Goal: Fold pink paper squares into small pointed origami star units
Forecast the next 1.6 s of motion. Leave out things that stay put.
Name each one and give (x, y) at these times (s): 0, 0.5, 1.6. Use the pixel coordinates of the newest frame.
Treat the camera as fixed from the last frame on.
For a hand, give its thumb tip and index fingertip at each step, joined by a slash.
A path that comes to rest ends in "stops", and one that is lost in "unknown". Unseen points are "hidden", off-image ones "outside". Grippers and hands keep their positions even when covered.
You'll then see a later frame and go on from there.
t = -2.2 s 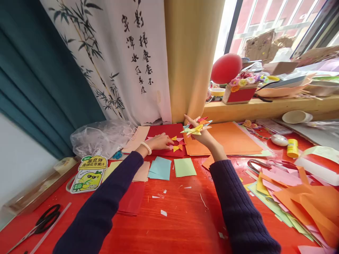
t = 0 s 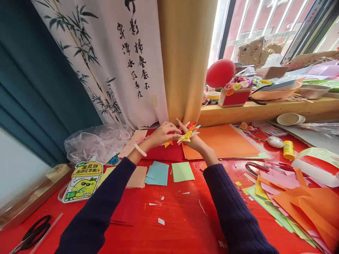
left hand: (180, 136)/(182, 134) (171, 135)/(171, 135) (164, 153)/(162, 152)

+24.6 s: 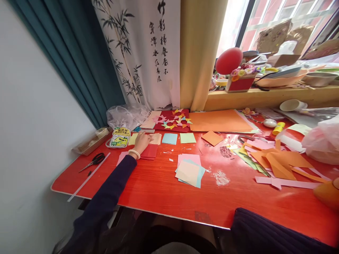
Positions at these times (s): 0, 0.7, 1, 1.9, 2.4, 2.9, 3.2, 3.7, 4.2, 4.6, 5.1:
stack of pink, blue and cream paper squares: (190, 171) (195, 177) (195, 177) (193, 150) (191, 153) (192, 155) (192, 154) (188, 149) (191, 151) (195, 148) (192, 157)
left hand: (154, 139)/(153, 135) (195, 175)/(190, 171) (190, 175)/(189, 161) (184, 150)/(182, 135) (184, 152)/(186, 138) (186, 156)/(191, 141) (184, 153)/(188, 141) (183, 151)/(183, 139) (183, 153)/(189, 148) (181, 151)/(183, 137) (187, 152)/(189, 146)

